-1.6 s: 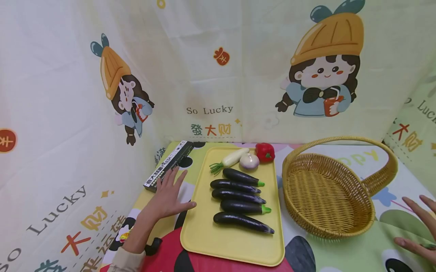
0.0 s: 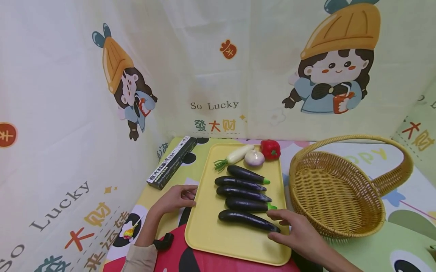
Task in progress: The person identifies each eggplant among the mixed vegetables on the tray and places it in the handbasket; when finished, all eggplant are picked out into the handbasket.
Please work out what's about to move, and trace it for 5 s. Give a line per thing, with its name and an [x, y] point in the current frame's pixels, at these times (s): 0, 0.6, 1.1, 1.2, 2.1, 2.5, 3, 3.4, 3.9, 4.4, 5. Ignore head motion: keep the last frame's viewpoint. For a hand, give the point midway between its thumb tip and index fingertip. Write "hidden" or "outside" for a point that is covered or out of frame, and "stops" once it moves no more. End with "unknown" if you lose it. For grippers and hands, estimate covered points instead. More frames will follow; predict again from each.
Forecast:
long dark purple eggplant: [249, 219] [248, 218] [249, 218] [248, 218] [257, 226] [289, 212] [316, 184] [319, 177] [319, 173] [316, 174] [313, 177]
right hand: [267, 226] [264, 228] [265, 228] [264, 228] [274, 225] [312, 206] [339, 174] [338, 165] [334, 161] [327, 159] [319, 163]

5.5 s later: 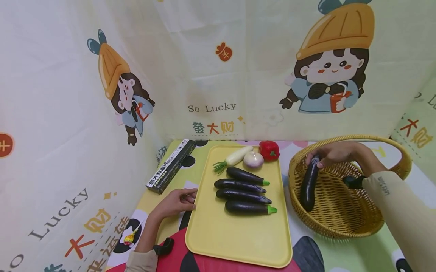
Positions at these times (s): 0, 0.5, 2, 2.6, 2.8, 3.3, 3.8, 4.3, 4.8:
long dark purple eggplant: [309, 183] [305, 185] [303, 193] [306, 196] stops
right hand: [315, 168] [310, 172] [307, 176] [308, 174] [308, 174] [310, 182] [289, 203] [264, 214] [264, 211]

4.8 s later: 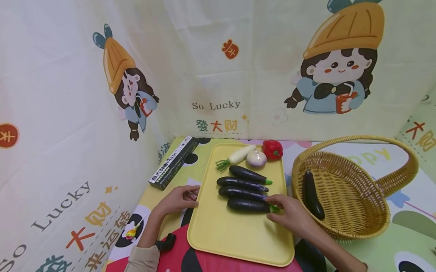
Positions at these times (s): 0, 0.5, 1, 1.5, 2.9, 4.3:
plump eggplant with green stem: [251, 206] [251, 206] [251, 206] [251, 206] [286, 206] [322, 186]
right hand: [266, 210] [267, 208] [268, 209] [268, 210] [305, 197] [332, 170]

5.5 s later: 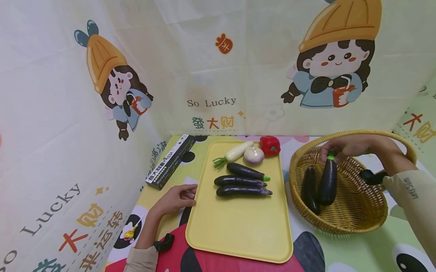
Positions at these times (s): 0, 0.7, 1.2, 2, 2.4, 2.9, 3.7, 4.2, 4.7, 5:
plump eggplant with green stem: [328, 181] [326, 184] [322, 186] [324, 190] stops
right hand: [332, 165] [331, 167] [329, 170] [327, 173] [328, 171] [318, 188] [257, 194] [258, 194] stops

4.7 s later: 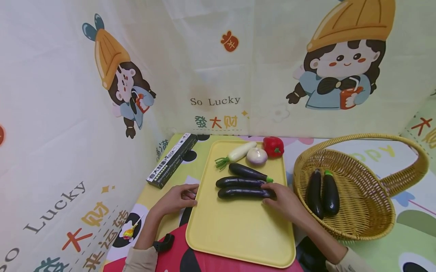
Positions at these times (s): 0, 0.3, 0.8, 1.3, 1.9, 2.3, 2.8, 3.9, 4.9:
long dark purple eggplant: [245, 193] [245, 192] [245, 192] [244, 193] [249, 200] [270, 201] [305, 197] [318, 179] [310, 179]
right hand: [264, 195] [264, 195] [263, 194] [261, 196] [272, 196] [295, 195] [325, 181] [328, 160] [317, 162]

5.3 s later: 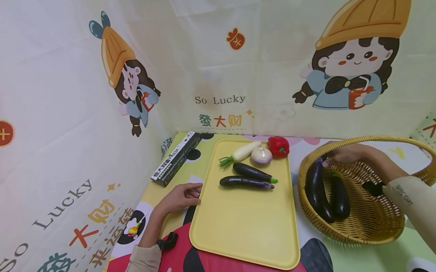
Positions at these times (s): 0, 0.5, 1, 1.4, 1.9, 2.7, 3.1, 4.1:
right hand: [320, 164] [318, 168] [316, 172] [316, 173] [317, 173] [325, 195] [276, 199] [260, 185]

